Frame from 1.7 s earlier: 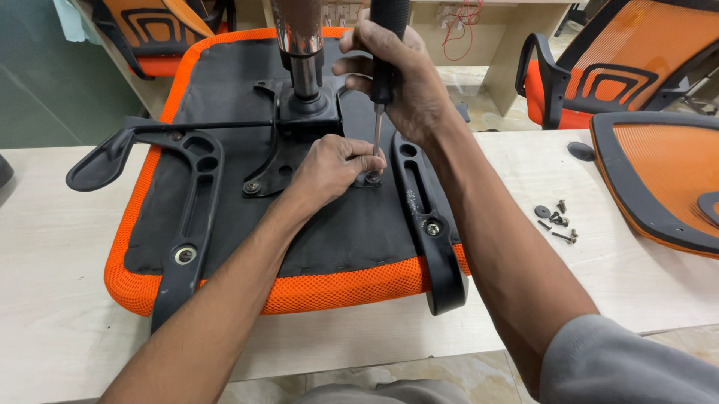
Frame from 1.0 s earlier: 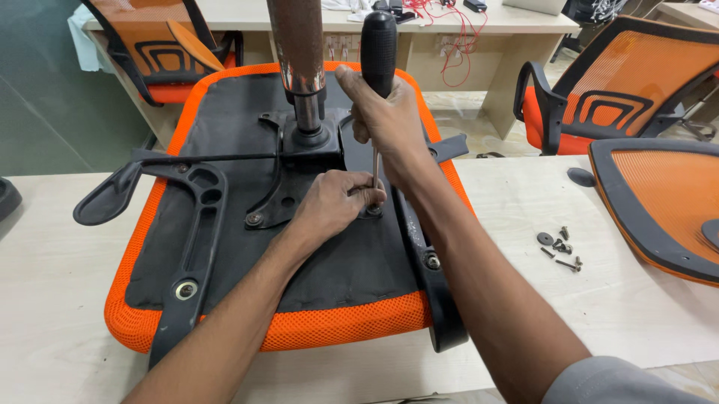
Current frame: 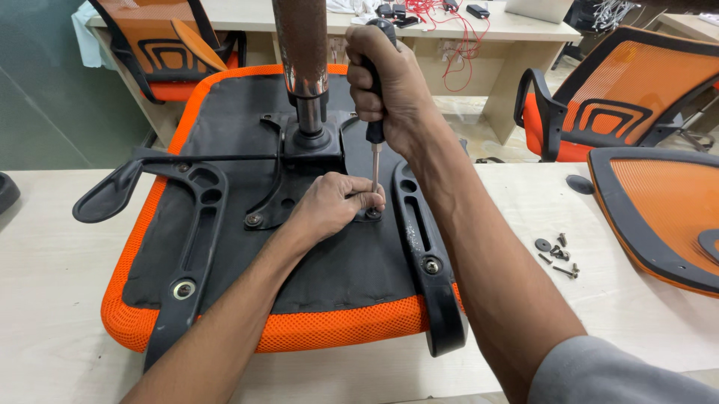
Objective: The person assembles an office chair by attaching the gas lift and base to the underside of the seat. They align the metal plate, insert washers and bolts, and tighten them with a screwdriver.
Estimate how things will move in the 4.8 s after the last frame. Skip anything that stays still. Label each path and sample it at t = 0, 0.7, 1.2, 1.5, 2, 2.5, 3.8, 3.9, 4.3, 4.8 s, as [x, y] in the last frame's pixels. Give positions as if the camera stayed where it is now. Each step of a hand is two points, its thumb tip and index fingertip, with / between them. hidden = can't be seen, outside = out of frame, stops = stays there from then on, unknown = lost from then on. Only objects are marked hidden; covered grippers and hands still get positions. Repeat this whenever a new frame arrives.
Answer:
right hand: [353, 30]/[364, 60] [354, 35]/[366, 66] [355, 33]/[367, 59] [350, 44]/[362, 68] [354, 30]/[362, 60] [356, 33]/[361, 58] [372, 29]/[374, 60] [377, 19]/[378, 60] [356, 22]/[366, 59] [366, 20]/[370, 59]

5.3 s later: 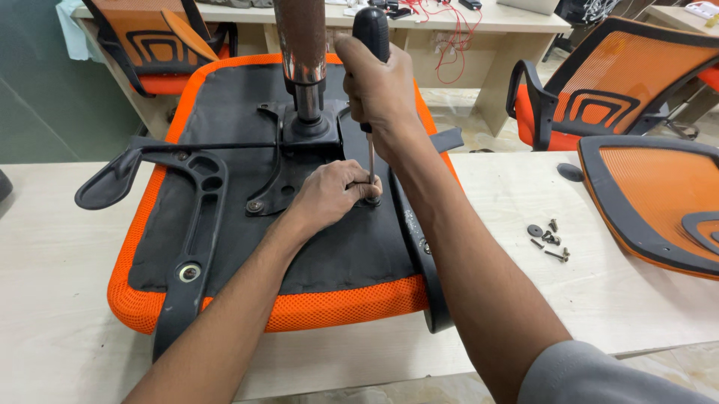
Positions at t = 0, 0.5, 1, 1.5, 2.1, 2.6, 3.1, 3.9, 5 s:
black-handled screwdriver: [370, 108] [351, 102] [211, 120] [206, 110] [196, 114] [188, 112] [195, 108] [197, 104] [188, 99]
metal bolt with washer: [372, 199] [365, 192] hidden hidden hidden hidden hidden [357, 193] [357, 193]
left hand: [379, 191]/[376, 188] [366, 189]/[366, 175] [259, 179]/[264, 179] [243, 181]/[252, 177] [247, 184]/[247, 183] [248, 188]/[246, 190] [242, 180]/[245, 186] [241, 178]/[242, 187] [236, 176]/[242, 183]
right hand: [342, 44]/[358, 69] [307, 49]/[325, 68] [159, 40]/[186, 45] outside/[196, 48] [131, 6]/[163, 62] [142, 7]/[173, 78] [139, 11]/[164, 53] outside/[162, 45] [118, 4]/[150, 41]

